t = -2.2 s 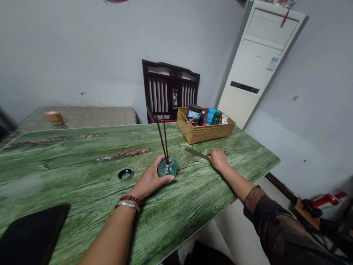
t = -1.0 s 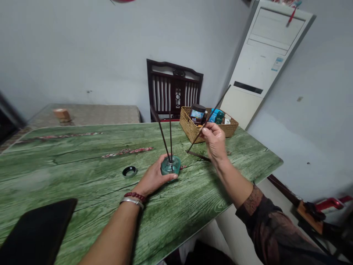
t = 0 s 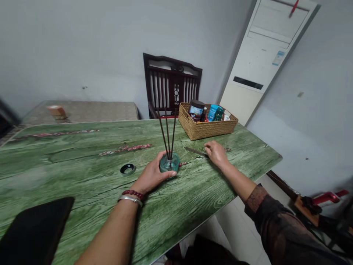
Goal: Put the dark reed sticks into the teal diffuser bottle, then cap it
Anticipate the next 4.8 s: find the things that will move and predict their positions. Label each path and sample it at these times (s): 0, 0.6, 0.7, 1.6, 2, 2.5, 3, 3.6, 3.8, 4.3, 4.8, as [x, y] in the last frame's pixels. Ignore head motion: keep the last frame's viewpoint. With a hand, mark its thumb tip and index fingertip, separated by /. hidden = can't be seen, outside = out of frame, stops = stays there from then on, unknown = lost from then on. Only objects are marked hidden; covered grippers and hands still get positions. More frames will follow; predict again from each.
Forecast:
dark reed stick: [204, 154] [206, 155] [206, 155] [189, 127] [167, 135] stops
dark reed stick: hidden hidden hidden hidden hidden [205, 155] [206, 156] [201, 120] [187, 125] [165, 136] hidden
dark reed stick: hidden hidden hidden hidden hidden hidden hidden hidden hidden [218, 161] [209, 157]
right hand: [206, 148]/[203, 148] [209, 156]/[207, 156] [210, 155]/[207, 155] [185, 134]/[188, 132] [177, 147]/[178, 145] [209, 156]/[208, 156] [210, 156]/[207, 156] [192, 128]/[196, 128] [180, 134]/[184, 133] [184, 147]/[183, 145] [212, 157]/[212, 159]

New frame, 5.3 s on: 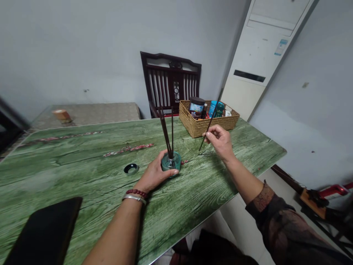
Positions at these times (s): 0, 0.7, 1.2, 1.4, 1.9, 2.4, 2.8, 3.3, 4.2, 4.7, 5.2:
teal glass diffuser bottle: [171, 162] [171, 162] [168, 165] [165, 157] [160, 135] [160, 133] [160, 133] [160, 133] [159, 130] [163, 146] [168, 156]
bunch of dark reed sticks: hidden hidden [164, 136] [157, 127] [151, 108] [153, 108] [153, 108] [153, 108] [149, 107] [155, 120] [164, 137]
dark reed stick: [211, 120] [180, 126] hidden hidden hidden hidden hidden hidden hidden hidden hidden
left hand: [177, 170]/[172, 153] [178, 171]/[173, 152] [175, 171]/[169, 155] [171, 162]/[164, 149] [165, 135]/[156, 127] [163, 135]/[150, 129] [163, 160]/[157, 152] [156, 152]/[140, 129] [166, 130]/[149, 120] [170, 147]/[161, 138] unknown
right hand: [205, 133]/[207, 134] [177, 141]/[179, 142] [188, 151]/[184, 149] [186, 152]/[183, 150] [184, 153]/[181, 151] [184, 152]/[182, 152] [185, 153]/[184, 150] [192, 141]/[182, 117] [173, 154]/[171, 150] [171, 153]/[175, 142] [159, 155]/[161, 160]

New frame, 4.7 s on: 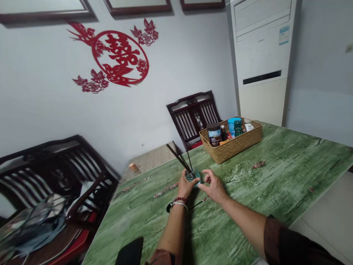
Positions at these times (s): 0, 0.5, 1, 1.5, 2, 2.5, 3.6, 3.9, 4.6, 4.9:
teal glass diffuser bottle: [194, 178] [198, 189] [204, 204] stops
shiny ring cap: [169, 208] [169, 208] [169, 208] [177, 197] [189, 195] [200, 195] stops
bunch of dark reed sticks: [181, 158] [188, 174] [201, 159] [236, 171] [239, 168] [243, 169] stops
right hand: [200, 186]/[202, 173] [188, 192]/[192, 195] [192, 165]/[195, 171] [237, 175]/[240, 171] [239, 170]/[243, 165] [211, 215]/[201, 194] [205, 214]/[202, 195] stops

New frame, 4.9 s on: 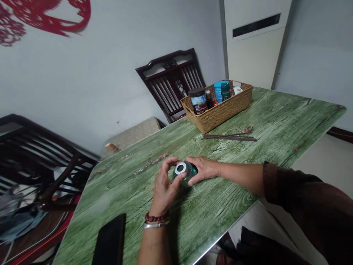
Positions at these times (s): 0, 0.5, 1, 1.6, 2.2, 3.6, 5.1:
shiny ring cap: [180, 169] [179, 169] [179, 169] [179, 169] [178, 168] [178, 167] [150, 178]
left hand: [184, 172]/[178, 160] [171, 170]/[165, 166] [165, 207]/[166, 219] [163, 184]/[160, 174] [182, 171]/[182, 157] [179, 173]/[170, 152] [175, 180]/[173, 157]
right hand: [190, 185]/[187, 168] [186, 178]/[188, 162] [220, 161]/[232, 172] [200, 184]/[202, 166] [186, 186]/[177, 163] [186, 186]/[179, 164] [191, 185]/[179, 161]

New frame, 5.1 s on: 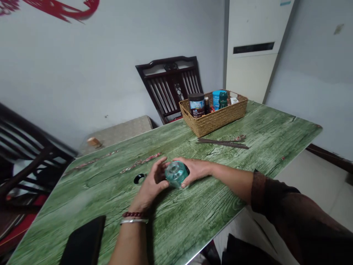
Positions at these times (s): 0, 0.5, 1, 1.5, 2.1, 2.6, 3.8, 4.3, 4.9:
dark reed stick: hidden hidden [218, 142] [180, 124] [167, 143] stops
dark reed stick: hidden hidden hidden hidden hidden hidden hidden [217, 153] [214, 122]
left hand: [168, 181]/[167, 158] [185, 179]/[178, 160] stops
right hand: [183, 188]/[172, 163] [218, 143]/[217, 142] [211, 137]/[210, 137] [174, 132]/[178, 130] [175, 150]/[177, 147] [218, 142]/[221, 141] [216, 151]/[216, 151] [217, 154]/[216, 154] [211, 127]/[212, 127]

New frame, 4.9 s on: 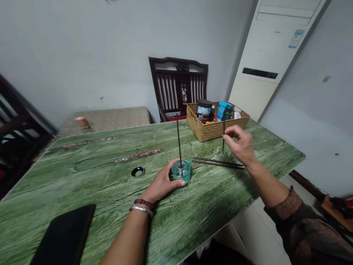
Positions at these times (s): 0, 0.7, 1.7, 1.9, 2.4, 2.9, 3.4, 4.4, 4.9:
dark reed stick: [224, 132] [189, 137] [178, 140] stops
dark reed stick: hidden hidden [215, 161] [215, 161] [215, 143] [196, 129] [177, 140] stops
dark reed stick: hidden hidden hidden hidden hidden hidden hidden [214, 162] [218, 131]
right hand: [223, 137]/[224, 136] [186, 143]/[190, 143] [217, 160]/[217, 163] [217, 161]/[216, 161] [217, 146]/[213, 144] [192, 135]/[195, 132] [182, 154]/[181, 146] [213, 159]/[214, 162] [217, 137]/[216, 134]

